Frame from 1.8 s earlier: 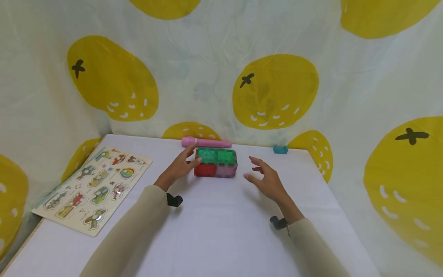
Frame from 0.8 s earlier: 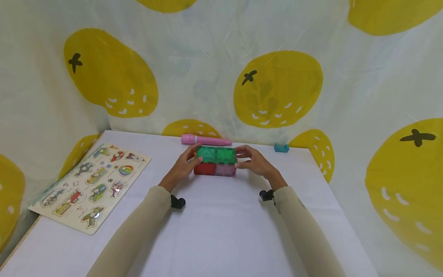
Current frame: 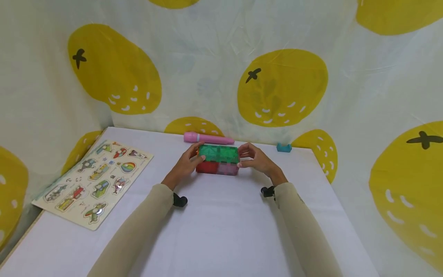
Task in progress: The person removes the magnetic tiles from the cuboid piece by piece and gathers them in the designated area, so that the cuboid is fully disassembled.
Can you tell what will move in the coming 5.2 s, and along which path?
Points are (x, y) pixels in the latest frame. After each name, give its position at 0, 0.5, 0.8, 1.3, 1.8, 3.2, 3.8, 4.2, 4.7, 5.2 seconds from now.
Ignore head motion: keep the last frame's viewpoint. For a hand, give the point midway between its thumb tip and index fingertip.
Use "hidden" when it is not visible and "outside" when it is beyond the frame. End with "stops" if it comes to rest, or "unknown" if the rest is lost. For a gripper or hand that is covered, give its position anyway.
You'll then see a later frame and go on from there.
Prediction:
pink square magnetic tile: (239, 159) (239, 160) (241, 163) (251, 160) (254, 157) stops
right hand: (242, 158) (244, 159) (249, 161) (262, 157) (267, 157) (240, 155) (240, 155) (240, 154) (239, 154) (243, 151)

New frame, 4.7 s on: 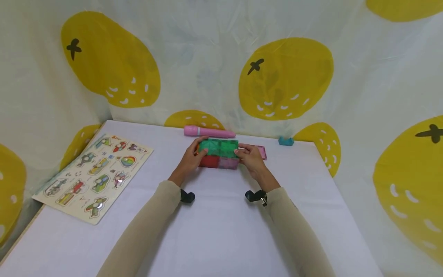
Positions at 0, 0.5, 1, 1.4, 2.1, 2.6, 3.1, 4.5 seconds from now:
green square magnetic tile: (229, 148) (233, 148) (249, 147) (275, 150) (282, 154) stops
right hand: (240, 148) (244, 145) (262, 144) (289, 149) (298, 153) (297, 154) (271, 151) (248, 160)

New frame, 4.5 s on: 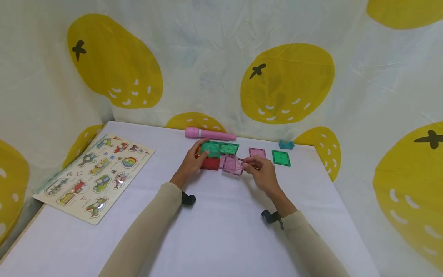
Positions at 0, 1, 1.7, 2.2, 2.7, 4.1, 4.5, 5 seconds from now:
pink square magnetic tile: (233, 165) (292, 158) (307, 158) stops
green square magnetic tile: (229, 148) (229, 148) (229, 148) (229, 148) (229, 148) (230, 149) (237, 142) (248, 153)
right hand: (248, 163) (308, 160) (321, 161) (322, 166) (304, 157) (243, 145) (252, 142) (265, 155)

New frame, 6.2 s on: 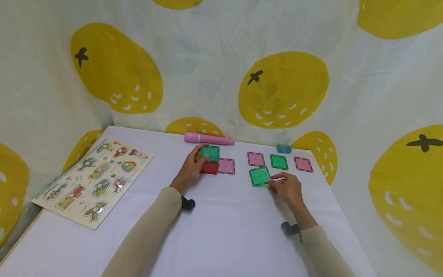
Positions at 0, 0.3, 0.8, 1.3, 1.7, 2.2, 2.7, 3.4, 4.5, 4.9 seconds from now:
pink square magnetic tile: (226, 166) (226, 166) (226, 166) (226, 166) (226, 165) (228, 165) (239, 165) (272, 174) (285, 182) (285, 182)
right hand: (276, 181) (276, 180) (253, 170) (235, 165) (228, 166) (231, 166) (242, 166) (275, 174) (283, 177) (262, 172)

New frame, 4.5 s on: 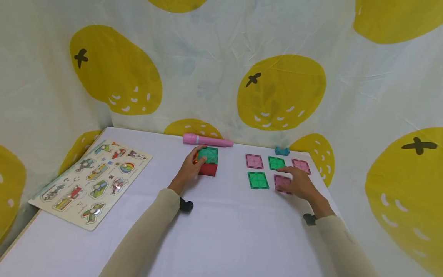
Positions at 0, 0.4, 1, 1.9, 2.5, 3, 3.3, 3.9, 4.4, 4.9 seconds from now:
green square magnetic tile: (208, 155) (208, 155) (211, 158) (212, 158) (215, 154) (225, 152) (240, 154) (270, 163) (293, 172) (307, 182)
right hand: (281, 179) (260, 173) (224, 161) (222, 158) (226, 154) (236, 153) (250, 155) (282, 164) (308, 173) (323, 184)

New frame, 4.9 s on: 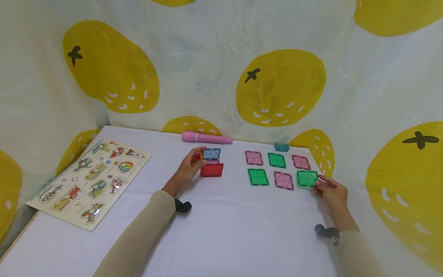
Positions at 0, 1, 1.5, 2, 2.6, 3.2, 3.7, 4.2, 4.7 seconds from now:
red square magnetic tile: (212, 170) (212, 170) (212, 170) (212, 171) (218, 175) (248, 185) (262, 196) stops
right hand: (323, 180) (303, 171) (252, 168) (226, 168) (231, 173) (263, 182) (277, 190) (278, 193) (270, 183)

